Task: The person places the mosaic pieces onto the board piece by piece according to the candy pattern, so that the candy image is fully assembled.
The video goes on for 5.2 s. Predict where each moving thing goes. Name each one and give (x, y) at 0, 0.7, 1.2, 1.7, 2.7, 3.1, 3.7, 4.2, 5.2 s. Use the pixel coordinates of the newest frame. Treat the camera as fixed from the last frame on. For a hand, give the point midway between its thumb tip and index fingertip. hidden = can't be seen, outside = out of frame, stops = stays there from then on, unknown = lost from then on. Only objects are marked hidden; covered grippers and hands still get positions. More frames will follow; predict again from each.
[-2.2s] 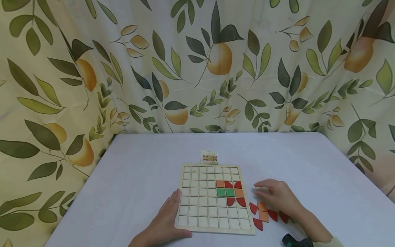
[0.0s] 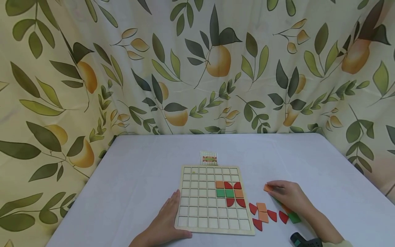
orange square mosaic tile: (268, 188) (250, 187) (240, 190) (230, 194) (223, 200) (222, 201) stops
right hand: (273, 189) (256, 187) (246, 190) (236, 194) (227, 200) stops

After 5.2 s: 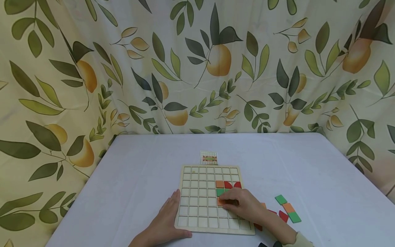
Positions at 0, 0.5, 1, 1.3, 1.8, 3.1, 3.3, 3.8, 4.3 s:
orange square mosaic tile: hidden hidden hidden hidden (262, 208) (260, 203) (260, 201) (248, 195) (239, 190)
right hand: (227, 203) (234, 202) (249, 202) (257, 204) (265, 205) (267, 203) (265, 201) (253, 195) (245, 191)

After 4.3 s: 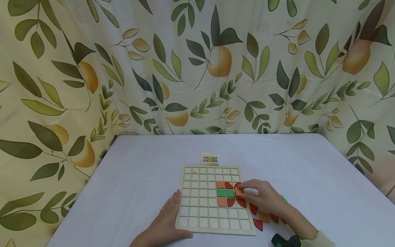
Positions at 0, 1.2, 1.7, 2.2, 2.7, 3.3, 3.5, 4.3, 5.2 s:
orange square mosaic tile: (239, 191) (220, 184) (215, 183) (211, 184) stops
right hand: (245, 191) (225, 183) (221, 182) (217, 183) (217, 184) (217, 184) (217, 184) (219, 183) (244, 190)

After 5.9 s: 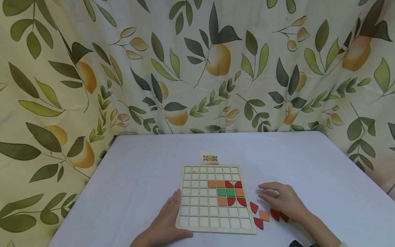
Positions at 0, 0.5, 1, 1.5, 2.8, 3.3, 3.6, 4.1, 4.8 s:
green square mosaic tile: (281, 198) (281, 198) (281, 198) (281, 198) (273, 193) (272, 193) (267, 191) (252, 184) (237, 182)
right hand: (264, 191) (276, 194) (282, 196) (284, 198) (278, 193) (279, 194) (273, 191) (260, 183) (245, 181)

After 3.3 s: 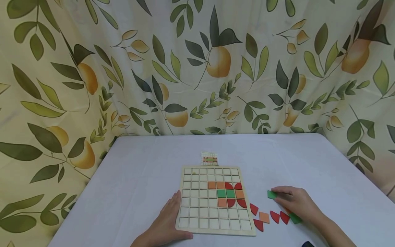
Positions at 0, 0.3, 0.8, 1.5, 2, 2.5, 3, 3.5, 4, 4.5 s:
green square mosaic tile: (272, 194) (267, 193) (252, 185) (237, 183) (228, 183) (220, 186) (216, 188) (214, 190) (212, 192) (212, 193)
right hand: (279, 195) (273, 193) (260, 185) (244, 182) (234, 182) (227, 185) (223, 187) (220, 190) stops

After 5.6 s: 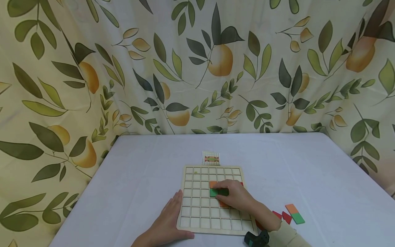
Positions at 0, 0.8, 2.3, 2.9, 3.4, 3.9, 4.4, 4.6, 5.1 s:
right hand: (220, 192) (220, 192) (222, 191) (234, 195) (246, 196) (262, 198) (279, 201) (286, 202) (294, 203)

